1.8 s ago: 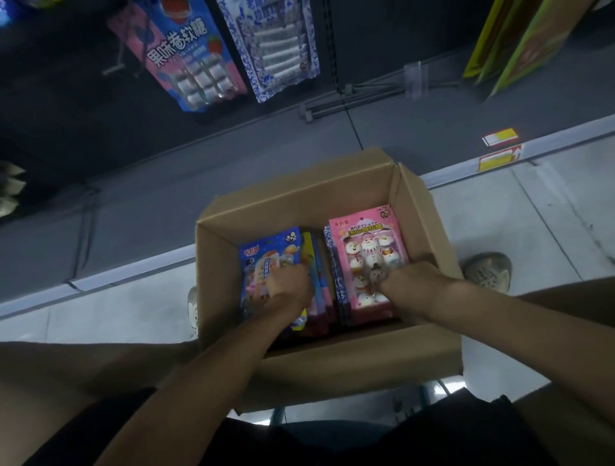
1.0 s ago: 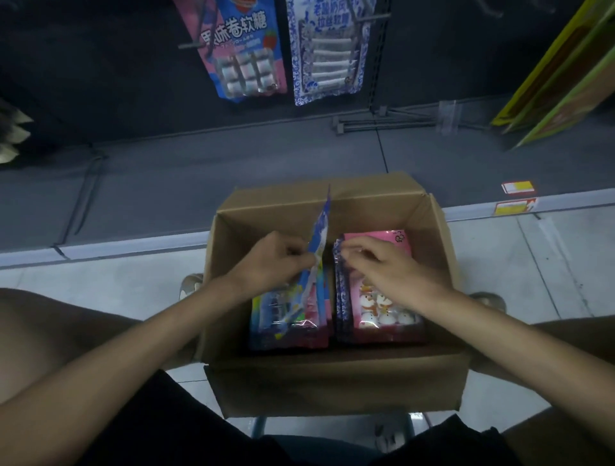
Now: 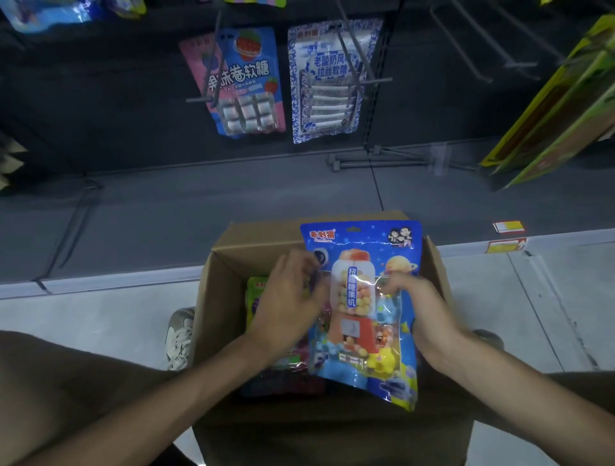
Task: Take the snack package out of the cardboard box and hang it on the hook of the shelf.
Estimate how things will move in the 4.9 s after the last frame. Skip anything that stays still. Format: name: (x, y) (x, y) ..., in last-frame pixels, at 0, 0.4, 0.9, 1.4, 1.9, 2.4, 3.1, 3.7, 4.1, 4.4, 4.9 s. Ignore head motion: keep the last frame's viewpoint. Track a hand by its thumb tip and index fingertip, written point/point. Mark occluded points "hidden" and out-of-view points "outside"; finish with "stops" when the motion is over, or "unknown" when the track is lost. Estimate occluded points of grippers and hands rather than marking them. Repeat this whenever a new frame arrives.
blue gumball-machine candy package: (360, 309) (345, 284) (209, 243) outside outside outside outside outside outside outside outside
left hand: (331, 278)/(321, 271) (330, 278)/(325, 271) (252, 232)/(259, 227) (50, 118)/(87, 118) outside outside unknown
right hand: (383, 292)/(375, 287) (384, 260)/(377, 248) (279, 204)/(294, 192) (63, 7)/outside outside outside outside outside outside outside outside

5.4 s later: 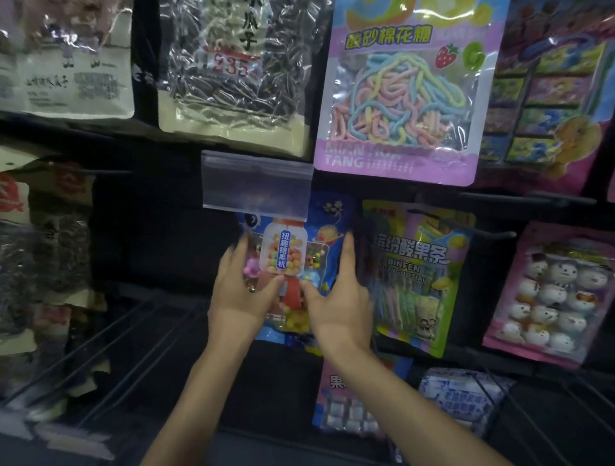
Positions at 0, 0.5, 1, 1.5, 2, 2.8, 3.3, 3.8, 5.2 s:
blue gumball-machine candy package: (291, 269) (285, 271) (291, 267) (289, 268) (290, 267) (281, 268) (269, 284) stops
left hand: (281, 279)/(250, 233) (278, 278)/(237, 247) (278, 275)/(235, 250) (257, 322)/(261, 274) (257, 343)/(260, 285) (268, 371)/(261, 310) outside/(331, 463) outside outside
right hand: (308, 278)/(358, 230) (292, 296)/(350, 239) (298, 282)/(351, 250) (324, 347)/(293, 275) (313, 336)/(288, 275) (318, 363)/(309, 295) outside/(446, 448) outside unknown

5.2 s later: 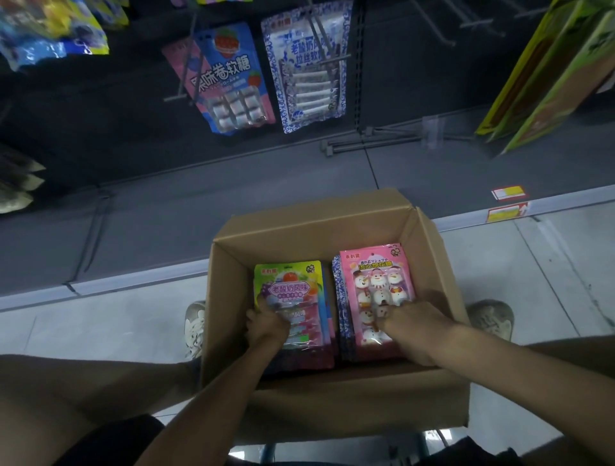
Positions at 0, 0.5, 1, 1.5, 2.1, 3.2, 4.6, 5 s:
green and pink yogurt gummy package: (293, 312) (313, 314) (310, 312) (284, 248) (273, 128) outside outside outside
left hand: (287, 313)/(262, 296) (295, 307)/(289, 308) (313, 310)/(296, 304) (269, 266)/(269, 248) (251, 167)/(263, 161) outside outside outside
right hand: (405, 325)/(380, 315) (406, 329)/(380, 317) (408, 326)/(389, 318) (353, 268)/(349, 255) (307, 102)/(306, 90) outside outside outside

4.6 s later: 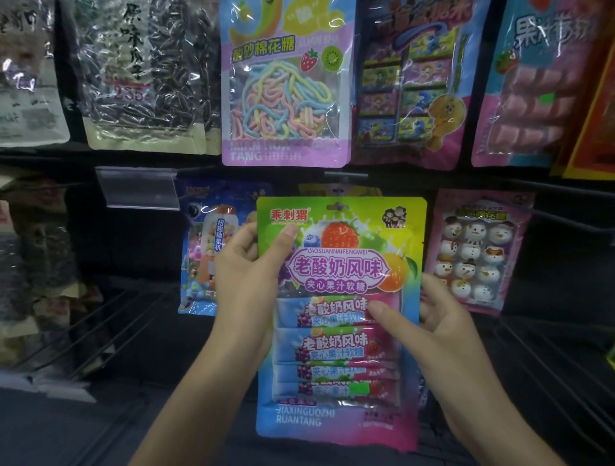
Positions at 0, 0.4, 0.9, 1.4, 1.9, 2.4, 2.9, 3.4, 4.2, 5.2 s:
green and pink yogurt gummy package: (340, 322) (341, 319) (341, 319) (343, 312) (338, 304) (340, 271) (337, 256) (339, 246) (336, 249) (337, 252)
left hand: (295, 232)/(292, 227) (296, 232)/(294, 227) (294, 250)/(296, 246) (314, 328)/(261, 263) (318, 316)/(262, 254) (334, 271)/(290, 233) (331, 263)/(289, 231) (333, 256)/(299, 244) (317, 232)/(294, 228) (303, 210)/(299, 209)
right hand: (373, 306)/(380, 280) (374, 305)/(377, 289) (365, 329)/(370, 305) (365, 359)/(427, 282) (360, 335)/(396, 270) (351, 294)/(382, 245) (343, 274)/(380, 238) (345, 266)/(390, 234) (360, 227)/(386, 217) (367, 190)/(366, 205)

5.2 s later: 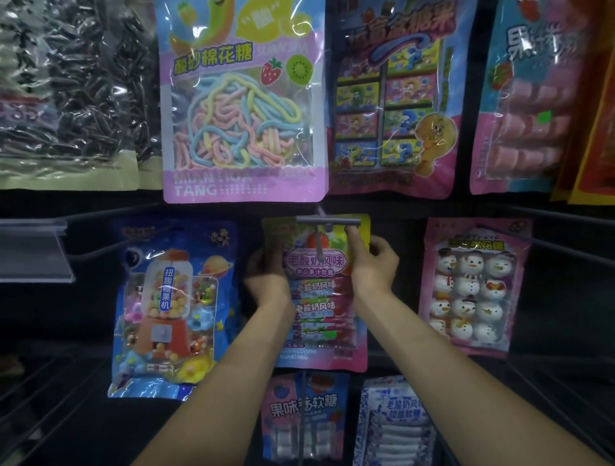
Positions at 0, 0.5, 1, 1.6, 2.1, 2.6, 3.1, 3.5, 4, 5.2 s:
left hand: (275, 247)/(271, 245) (285, 285)/(259, 274) (283, 312)/(259, 295) (300, 329)/(278, 307) (299, 332)/(275, 307) (307, 410)/(274, 355) outside unknown
right hand: (348, 222)/(349, 239) (330, 288)/(354, 264) (336, 294)/(357, 267) (352, 299)/(370, 292) (350, 305)/(369, 297) (346, 369)/(372, 306) outside unknown

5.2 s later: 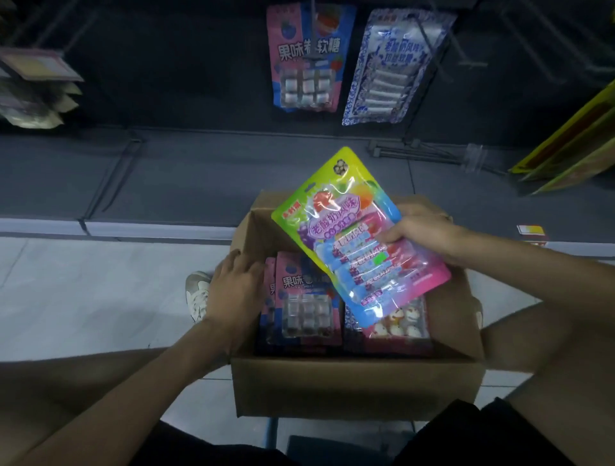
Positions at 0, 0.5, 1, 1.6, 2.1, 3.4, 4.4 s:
green and pink yogurt gummy package: (358, 237) (387, 169) (429, 103) outside outside outside outside
left hand: (265, 282)/(262, 271) (295, 179)/(330, 187) (367, 140)/(361, 141) outside outside outside outside
right hand: (377, 240)/(377, 236) (379, 193)/(372, 196) (428, 113)/(415, 114) outside outside outside outside

